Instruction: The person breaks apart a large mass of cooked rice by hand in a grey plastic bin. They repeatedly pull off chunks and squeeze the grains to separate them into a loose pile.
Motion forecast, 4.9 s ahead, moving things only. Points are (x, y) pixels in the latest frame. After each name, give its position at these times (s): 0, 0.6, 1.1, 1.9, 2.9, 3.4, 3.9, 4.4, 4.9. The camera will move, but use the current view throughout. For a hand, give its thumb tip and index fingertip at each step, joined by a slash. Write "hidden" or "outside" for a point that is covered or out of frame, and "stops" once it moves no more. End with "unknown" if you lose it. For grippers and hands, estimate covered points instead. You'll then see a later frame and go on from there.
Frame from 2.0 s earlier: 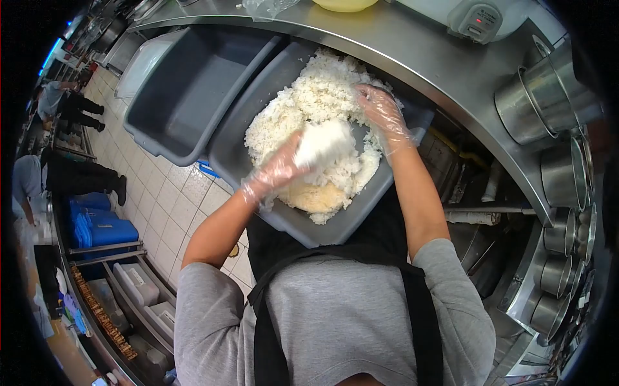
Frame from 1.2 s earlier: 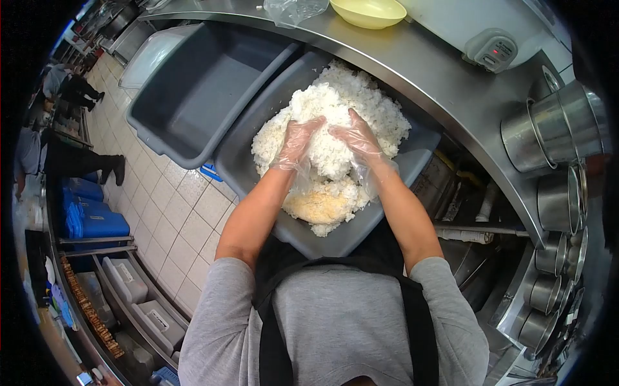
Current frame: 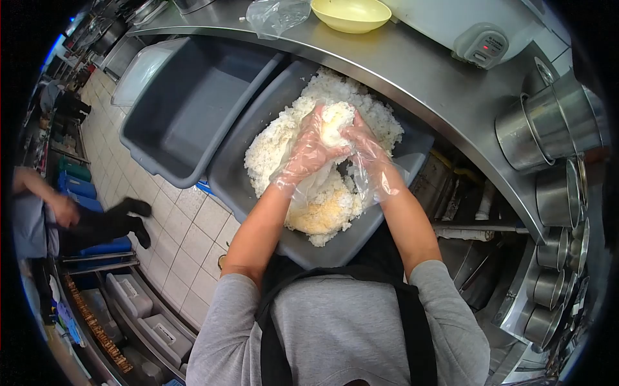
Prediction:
left hand: (347, 150)/(320, 105) (347, 138)/(328, 116) (341, 151)/(325, 106) (325, 118)/(323, 120) (326, 119)/(328, 123) (311, 119)/(313, 116) (337, 136)/(328, 128) (318, 121)/(309, 118) (302, 110)/(317, 118)
right hand: (339, 129)/(338, 108) (348, 120)/(352, 96) (324, 140)/(328, 115) (336, 120)/(348, 116) (325, 132)/(336, 114) (305, 142)/(318, 111) (319, 145)/(324, 122) (325, 129)/(330, 125) (310, 153)/(319, 110)

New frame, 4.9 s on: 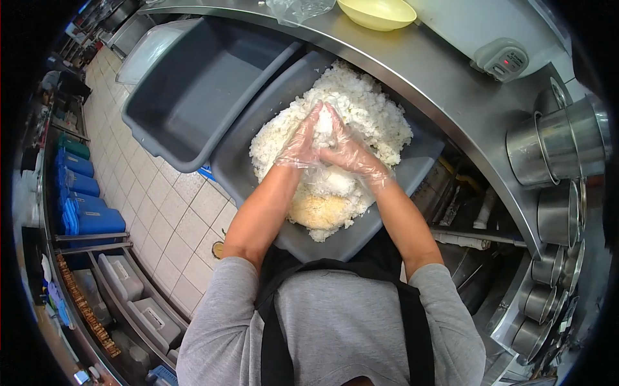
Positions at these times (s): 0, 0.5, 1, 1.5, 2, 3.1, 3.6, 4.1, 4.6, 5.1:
cooked white rice: (328, 141) (330, 141) (330, 139) (331, 140) (332, 141) (334, 140) (337, 150) stops
left hand: (316, 102)/(329, 112) (343, 117)/(344, 118) (319, 98)/(331, 105) (342, 116)/(347, 118) (341, 115)/(342, 117) (336, 101)/(338, 104) (351, 87)/(337, 77) (339, 144)/(361, 131) (354, 186)/(362, 144) (357, 181)/(356, 153)
right hand: (321, 147)/(334, 103) (341, 137)/(347, 109) (338, 122)/(352, 93) (332, 140)/(334, 107) (347, 129)/(347, 106) (356, 112)/(355, 98) (386, 102)/(392, 95) (389, 101)/(398, 91) (394, 106)/(400, 97) (379, 126)/(377, 109)

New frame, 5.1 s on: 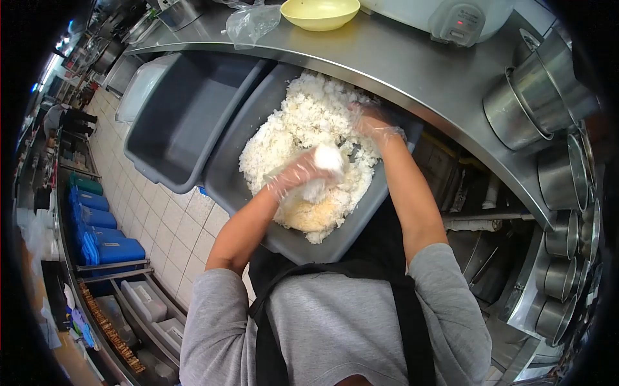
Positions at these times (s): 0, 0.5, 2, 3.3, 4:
left hand: (337, 178)/(335, 152) (309, 124)/(309, 113) (298, 115)/(307, 114) (316, 129)/(316, 133) (316, 127)/(304, 121)
right hand: (356, 122)/(352, 105) (307, 142)/(308, 117) (311, 124)/(321, 108) (313, 138)/(312, 120) (305, 143)/(311, 114)

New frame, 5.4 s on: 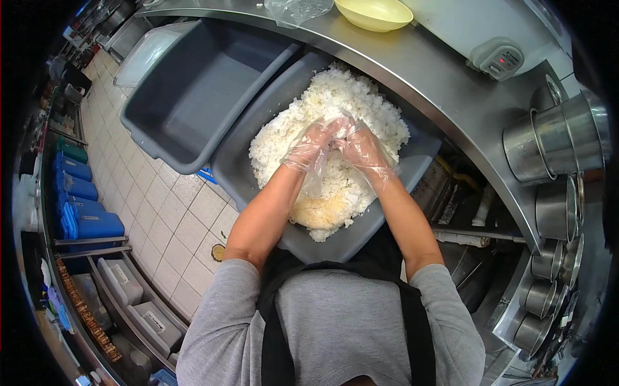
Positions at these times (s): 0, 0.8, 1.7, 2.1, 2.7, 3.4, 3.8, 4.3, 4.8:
cooked white rice: (329, 144) (329, 143) (330, 142) (337, 144) (332, 149) (337, 152) (337, 157) (334, 150) (334, 148)
left hand: (343, 121)/(341, 122) (349, 125)/(330, 109) (339, 119)/(334, 117) (352, 111)/(344, 114) (317, 90)/(318, 84) (330, 88)/(335, 77) (337, 154)/(337, 137) (353, 151)/(328, 134) (342, 131)/(346, 134)
right hand: (337, 139)/(342, 119) (332, 136)/(338, 116) (330, 143)/(332, 114) (356, 119)/(357, 112) (390, 114)/(392, 105) (395, 116)/(395, 103) (388, 112)/(390, 109) (343, 146)/(344, 145) (330, 156)/(341, 118)

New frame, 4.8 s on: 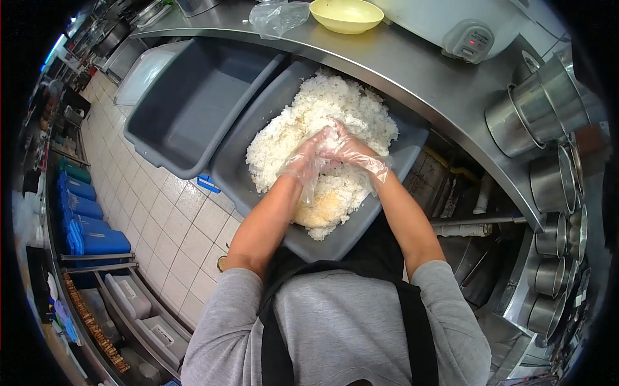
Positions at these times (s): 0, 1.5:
right hand: (320, 154)/(329, 119) (328, 136)/(335, 118)

